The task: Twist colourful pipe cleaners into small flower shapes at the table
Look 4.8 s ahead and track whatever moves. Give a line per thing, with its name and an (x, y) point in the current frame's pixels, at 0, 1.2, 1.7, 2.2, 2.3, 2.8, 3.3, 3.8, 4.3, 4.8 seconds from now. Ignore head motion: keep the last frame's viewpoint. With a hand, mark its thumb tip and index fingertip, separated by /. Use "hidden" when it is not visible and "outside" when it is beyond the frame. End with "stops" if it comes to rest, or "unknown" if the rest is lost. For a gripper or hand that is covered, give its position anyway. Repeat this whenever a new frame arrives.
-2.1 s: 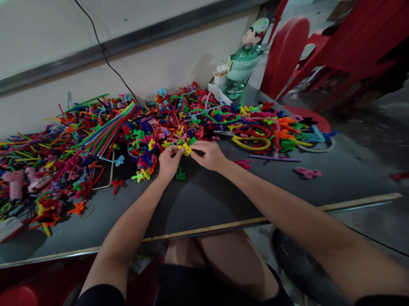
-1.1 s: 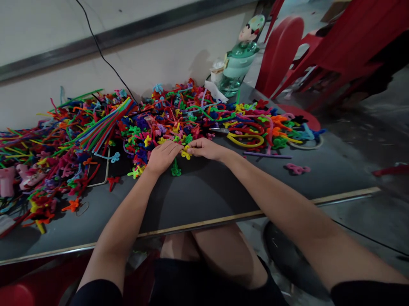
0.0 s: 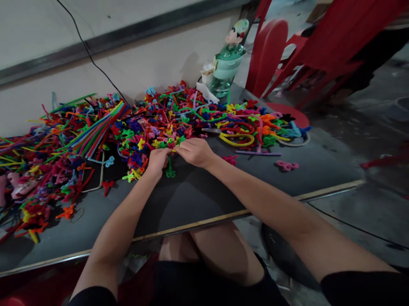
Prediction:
yellow pipe cleaner flower: (173, 150) (174, 149) (175, 146) (172, 148) (173, 148) (173, 150) (178, 157) (176, 154) (174, 163) (163, 145)
right hand: (175, 150)/(173, 152) (175, 150)/(179, 155) (176, 149)/(182, 156) (174, 147)/(179, 155) (175, 147)/(181, 155) (175, 153)/(181, 157) (176, 156)/(180, 161) (175, 154)/(179, 158) (176, 158)/(174, 162) (182, 138)/(179, 136)

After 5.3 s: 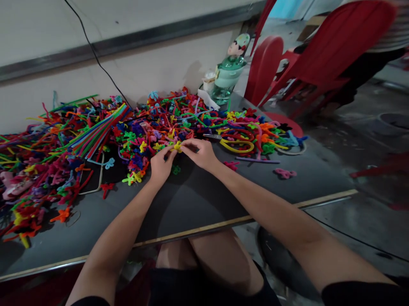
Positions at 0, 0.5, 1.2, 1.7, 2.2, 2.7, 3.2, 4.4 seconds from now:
left hand: (177, 151)/(177, 147) (176, 150)/(176, 149) (177, 150)/(176, 152) (177, 151)/(176, 150) (177, 151)/(176, 150) (177, 152)/(177, 151) (180, 153)/(178, 154) (178, 153)/(177, 155)
right hand: (180, 147)/(179, 148) (179, 154)/(176, 150) (180, 151)/(179, 148) (179, 152)/(178, 150) (180, 152)/(179, 149) (179, 153)/(181, 153) (181, 156)/(184, 157) (185, 155)/(180, 158)

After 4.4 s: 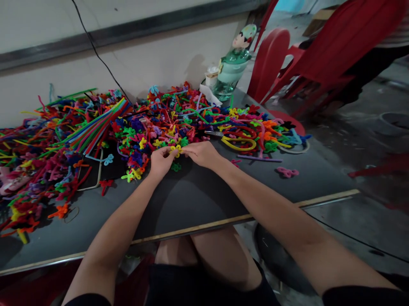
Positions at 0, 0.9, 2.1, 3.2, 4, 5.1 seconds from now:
right hand: (185, 151)/(180, 155) (182, 152)/(180, 149) (181, 149)/(181, 148) (180, 152)/(178, 150) (179, 152)/(180, 152) (176, 154)/(182, 157)

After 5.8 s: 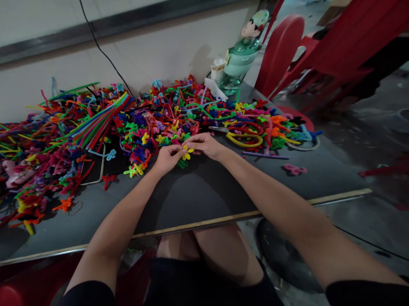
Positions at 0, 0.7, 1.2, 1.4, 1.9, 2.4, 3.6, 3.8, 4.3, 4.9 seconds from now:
yellow pipe cleaner flower: (187, 152) (186, 151) (179, 143) (180, 147) (181, 145) (180, 143) (179, 144) (178, 144) (178, 140) (180, 146)
left hand: (190, 150)/(186, 156) (188, 148)/(185, 150) (177, 141)/(172, 139) (181, 144)/(175, 142) (181, 145)/(179, 144) (181, 145)/(179, 143) (180, 143)/(177, 144) (179, 143)/(176, 144) (179, 143)/(177, 142) (183, 145)/(179, 146)

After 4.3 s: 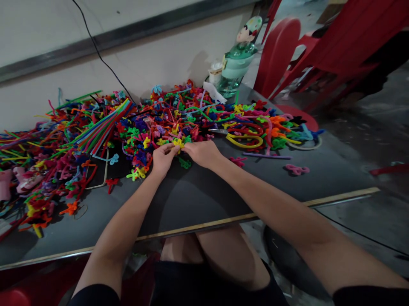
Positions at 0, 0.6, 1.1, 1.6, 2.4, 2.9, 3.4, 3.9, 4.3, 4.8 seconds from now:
yellow pipe cleaner flower: (179, 144) (181, 149) (184, 149) (179, 147) (184, 152) (182, 148) (183, 141) (178, 142) (180, 145) (181, 148)
right hand: (182, 149)/(187, 153) (182, 155)/(184, 158) (182, 156)/(187, 157) (182, 149)/(186, 150) (184, 158)/(177, 143) (186, 148)/(181, 146) (186, 139)/(189, 142) (182, 144)/(184, 147) (181, 145)/(184, 148) (185, 149)/(185, 150)

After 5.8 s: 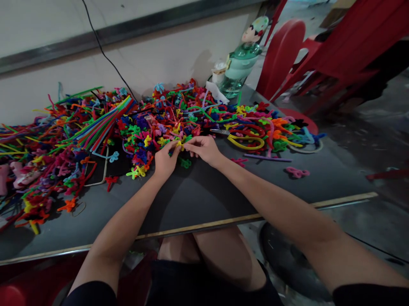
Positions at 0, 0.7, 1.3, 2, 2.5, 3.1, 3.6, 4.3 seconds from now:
right hand: (183, 146)/(184, 148) (183, 149)/(185, 151) (181, 157)/(184, 153) (181, 150)/(181, 150) (180, 152)/(182, 151) (183, 145)/(183, 149) (183, 148)/(181, 150) (184, 150)/(183, 153)

